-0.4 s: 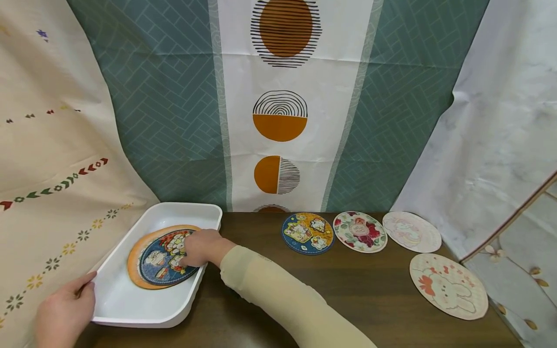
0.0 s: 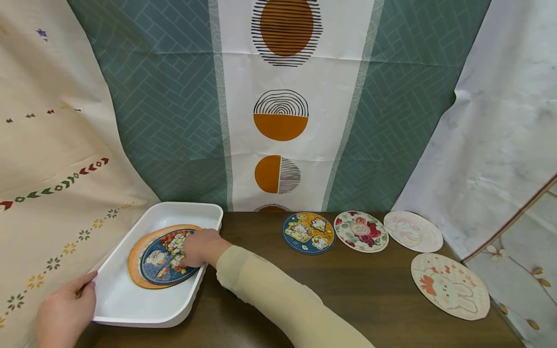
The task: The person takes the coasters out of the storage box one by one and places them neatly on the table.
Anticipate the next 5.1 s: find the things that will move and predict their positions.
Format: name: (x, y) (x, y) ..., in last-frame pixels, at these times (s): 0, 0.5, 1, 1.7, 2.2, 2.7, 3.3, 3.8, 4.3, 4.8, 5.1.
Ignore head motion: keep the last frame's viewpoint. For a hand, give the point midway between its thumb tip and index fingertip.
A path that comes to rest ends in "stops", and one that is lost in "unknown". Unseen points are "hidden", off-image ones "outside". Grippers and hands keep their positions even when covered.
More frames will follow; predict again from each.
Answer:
blue cartoon coaster with red and yellow patches: (170, 257) (170, 257) (170, 258) (170, 258) (169, 259) (169, 259) (169, 258) (170, 255) (172, 252) (175, 247) (180, 246)
right hand: (182, 262) (182, 261) (183, 255) (182, 251) (179, 245) (178, 241) (178, 239) (177, 237) (181, 234) (188, 233) (194, 232)

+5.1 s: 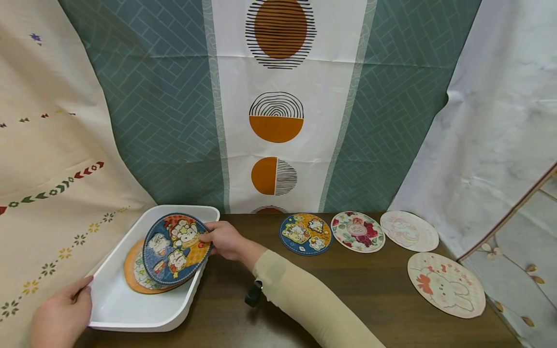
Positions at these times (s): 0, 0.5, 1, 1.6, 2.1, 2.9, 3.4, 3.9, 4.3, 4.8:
blue cartoon coaster with red and yellow patches: (177, 248) (183, 249) (191, 248) (208, 246) (224, 244) (248, 249) (267, 250) (289, 253) (306, 255) (322, 260)
right hand: (191, 235) (197, 235) (206, 236) (223, 235) (239, 233) (261, 237) (280, 239) (301, 241) (318, 244) (335, 251)

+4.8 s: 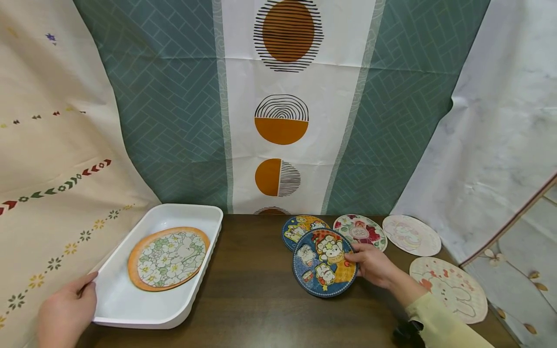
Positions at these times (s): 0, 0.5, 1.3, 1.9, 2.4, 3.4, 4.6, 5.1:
blue cartoon coaster with red and yellow patches: (325, 262) (342, 268) (369, 277) (380, 285) (387, 287) (390, 289) (385, 290) (384, 290)
right hand: (337, 253) (353, 258) (379, 267) (392, 274) (398, 279) (410, 272) (411, 285) (410, 285)

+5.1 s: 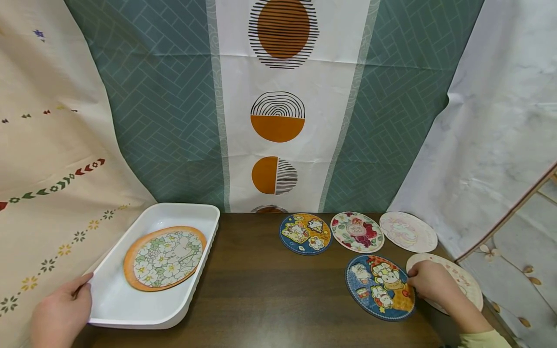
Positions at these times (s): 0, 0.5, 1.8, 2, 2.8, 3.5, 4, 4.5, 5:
right hand: (407, 282) (403, 280) (402, 282) (402, 282) (388, 256) (356, 243) (343, 237) (329, 231) (307, 230)

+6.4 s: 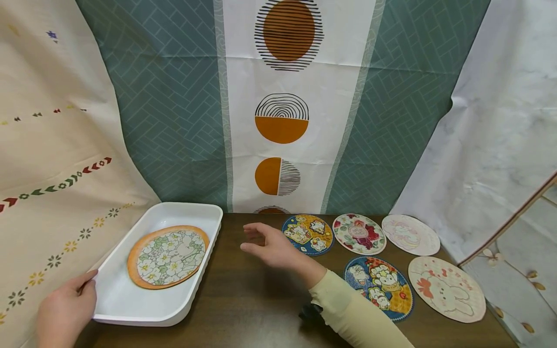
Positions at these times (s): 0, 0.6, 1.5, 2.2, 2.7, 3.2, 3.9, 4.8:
right hand: (239, 237) (215, 245) (185, 251) (174, 253) (174, 245) (174, 242) (176, 250) (179, 256)

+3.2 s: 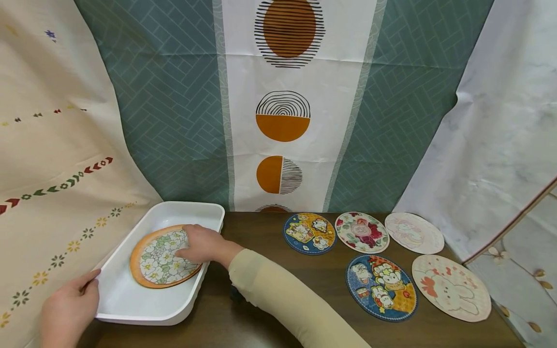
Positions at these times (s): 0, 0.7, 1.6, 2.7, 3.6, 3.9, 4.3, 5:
green coaster with white flowers: (172, 257) (173, 257) (172, 256) (170, 257) (168, 260) (168, 259) (169, 256) (171, 241)
right hand: (176, 241) (178, 249) (182, 255) (185, 246) (178, 247) (177, 243) (178, 238) (185, 231)

